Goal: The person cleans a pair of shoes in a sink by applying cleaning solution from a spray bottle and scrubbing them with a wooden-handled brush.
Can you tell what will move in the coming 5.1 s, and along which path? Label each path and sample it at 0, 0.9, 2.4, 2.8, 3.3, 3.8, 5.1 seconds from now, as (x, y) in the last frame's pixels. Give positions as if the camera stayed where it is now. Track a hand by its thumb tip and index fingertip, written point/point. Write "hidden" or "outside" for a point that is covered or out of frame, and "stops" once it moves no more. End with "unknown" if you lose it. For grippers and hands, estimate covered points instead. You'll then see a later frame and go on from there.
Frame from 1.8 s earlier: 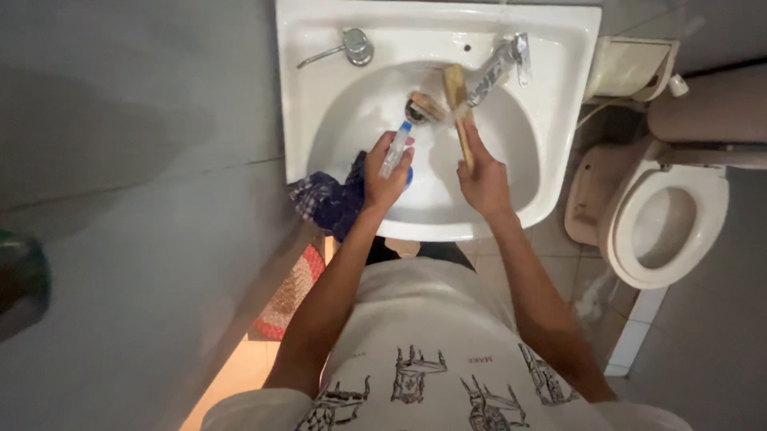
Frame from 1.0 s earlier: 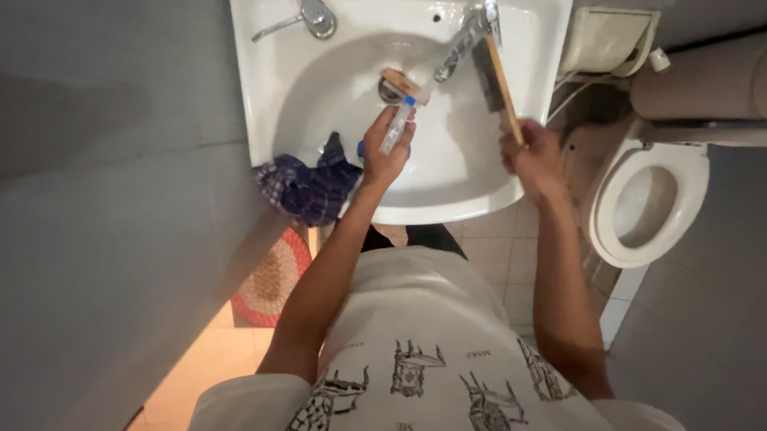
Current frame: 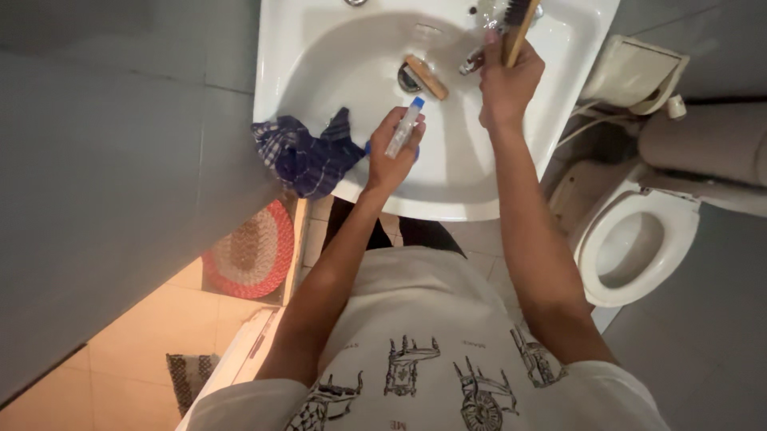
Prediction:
long wooden-handled brush: (519, 26) (471, 21) (465, 110) (462, 109) (437, 115) (446, 100) (443, 118)
blue spray bottle with clear trigger head: (404, 132) (395, 117) (391, 119) (405, 130) (392, 130) (389, 134) (389, 127)
small wooden block brush: (425, 78) (449, 69) (392, 97) stops
chrome faucet lever: (491, 17) (543, 34) stops
left hand: (423, 126)/(421, 122) (416, 109)/(411, 106) (413, 108)/(409, 107) (423, 120)/(415, 110) (410, 119)/(401, 108) (405, 126)/(398, 113) (408, 130)/(402, 110)
right hand: (490, 33)/(485, 47) (449, 82)/(467, 41) (462, 141)/(463, 120) (459, 137)/(461, 127) (446, 139)/(443, 112) (448, 126)/(447, 114) (447, 146)/(448, 129)

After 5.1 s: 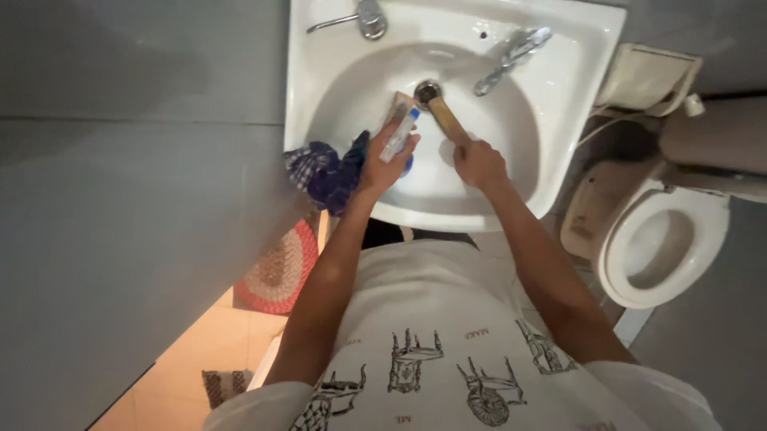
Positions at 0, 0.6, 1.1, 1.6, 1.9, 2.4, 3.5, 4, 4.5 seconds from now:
long wooden-handled brush: (451, 126) (432, 118) (440, 122) (473, 130) (482, 152) (464, 159) (451, 154) (457, 159) (464, 154)
right hand: (456, 151)/(456, 136) (439, 143)/(436, 126) (443, 148)/(446, 137) (473, 157)/(476, 152) (482, 180)/(479, 160) (469, 185)/(466, 170) (463, 170)/(457, 161) (467, 178)/(473, 177) (469, 175)/(475, 178)

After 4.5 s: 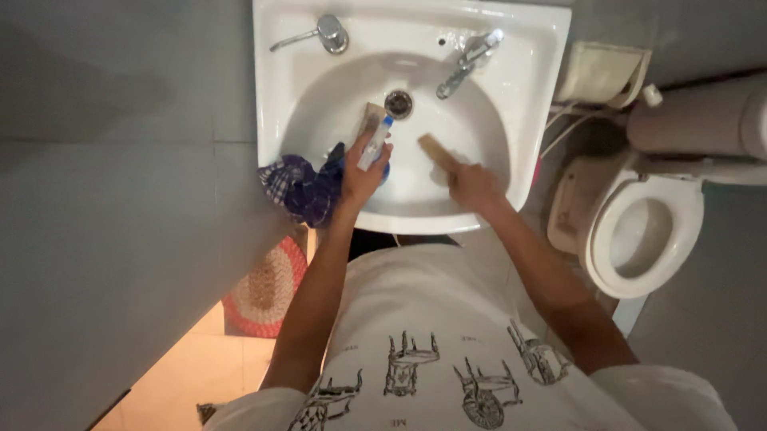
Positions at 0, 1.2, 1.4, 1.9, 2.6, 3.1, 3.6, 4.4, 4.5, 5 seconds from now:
long wooden-handled brush: (443, 159) (418, 213) (452, 207) (443, 206) (458, 199) (465, 189) (463, 169) (462, 123) (455, 156) (443, 120)
blue spray bottle with clear trigger head: (374, 145) (373, 143) (371, 144) (370, 146) (367, 149) (360, 155) (360, 157) (369, 161) (364, 159) (381, 158)
left hand: (390, 146)/(386, 133) (388, 148)/(384, 129) (388, 147)/(385, 134) (385, 147)/(379, 129) (382, 152)/(379, 140) (380, 153)/(377, 151) (380, 157)/(379, 153) (389, 153)/(388, 152) (385, 148)/(383, 147) (406, 152)/(398, 156)
right hand: (450, 179)/(456, 181) (434, 226)/(423, 216) (456, 218)/(434, 206) (451, 221)/(434, 207) (470, 213)/(453, 199) (469, 207)/(469, 201) (471, 191)/(467, 172) (472, 152)/(482, 160) (464, 179)/(458, 159) (449, 150)/(450, 124)

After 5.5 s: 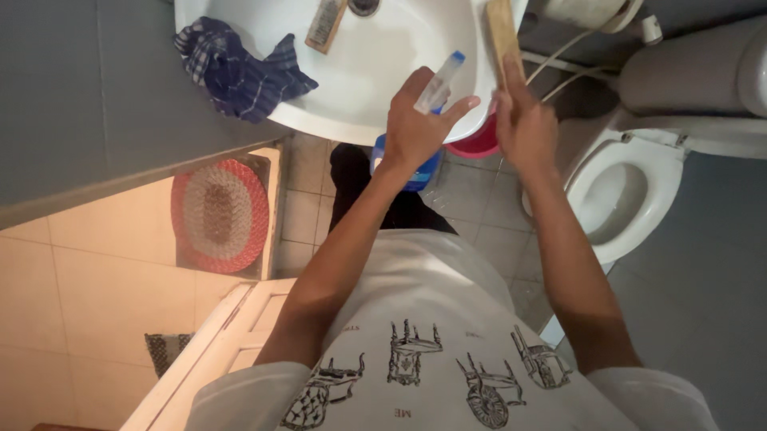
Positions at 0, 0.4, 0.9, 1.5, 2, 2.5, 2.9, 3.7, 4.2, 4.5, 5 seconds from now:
long wooden-handled brush: (507, 50) (526, 20) outside outside (573, 47) (565, 51) (558, 43) (590, 21) outside (588, 7) (557, 24)
left hand: (478, 99)/(450, 81) (473, 97)/(448, 98) (468, 95)/(448, 103) (482, 99)/(465, 104) (479, 94)/(464, 98) (476, 93)/(461, 97) (475, 89)/(462, 91) stops
right hand: (500, 93)/(510, 53) (522, 63)/(529, 28) (524, 28)/outside (558, 28)/outside (559, 96)/(579, 61) (546, 94)/(571, 48) (543, 93)/(564, 51) (561, 67)/(598, 18) (552, 51)/(574, 12) (557, 60)/(585, 17) (531, 72)/(563, 23)

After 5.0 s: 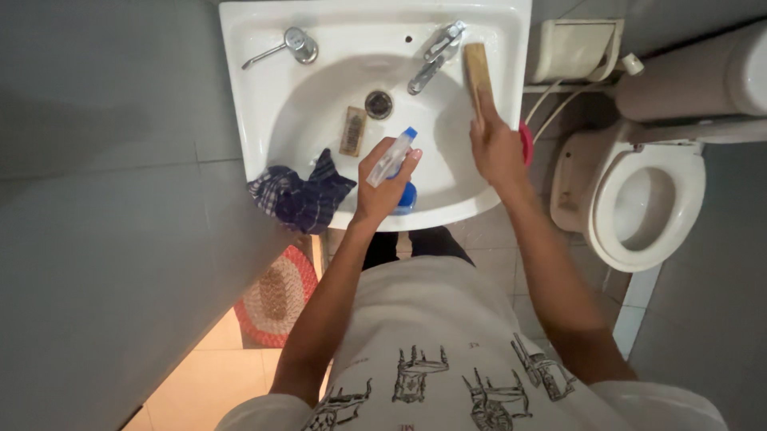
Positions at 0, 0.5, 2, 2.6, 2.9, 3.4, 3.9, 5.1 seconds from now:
long wooden-handled brush: (481, 84) (485, 88) (503, 84) (492, 82) (489, 86) (506, 75) (486, 70) (486, 66)
blue spray bottle with clear trigger head: (391, 160) (395, 156) (394, 154) (389, 151) (384, 150) stops
left hand: (419, 153)/(413, 155) (423, 153)/(415, 155) (419, 151)/(412, 151) (416, 148)/(407, 146) (412, 145)/(404, 145) stops
right hand: (475, 124)/(485, 82) (479, 128)/(491, 93) (487, 123)/(505, 84) (478, 122)/(496, 86) (481, 128)/(491, 94) (490, 111)/(511, 73) (474, 116)/(488, 85) (470, 114)/(489, 79)

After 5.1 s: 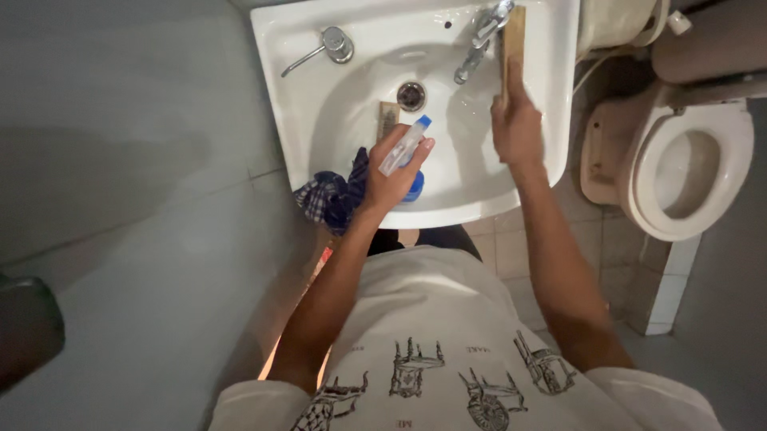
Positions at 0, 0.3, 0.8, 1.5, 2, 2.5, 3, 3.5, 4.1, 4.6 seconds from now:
long wooden-handled brush: (514, 53) (539, 59) (514, 57) (538, 63) (537, 62) (514, 70) (512, 79) (533, 79) (526, 66) (507, 84)
right hand: (499, 106)/(519, 66) (520, 109)/(542, 70) (499, 101)/(518, 60) (519, 107)/(542, 68) (518, 116)/(539, 79) (497, 112)/(519, 70) (498, 117)/(516, 78) (521, 128)/(537, 90) (513, 115)/(531, 76) (497, 123)/(510, 86)

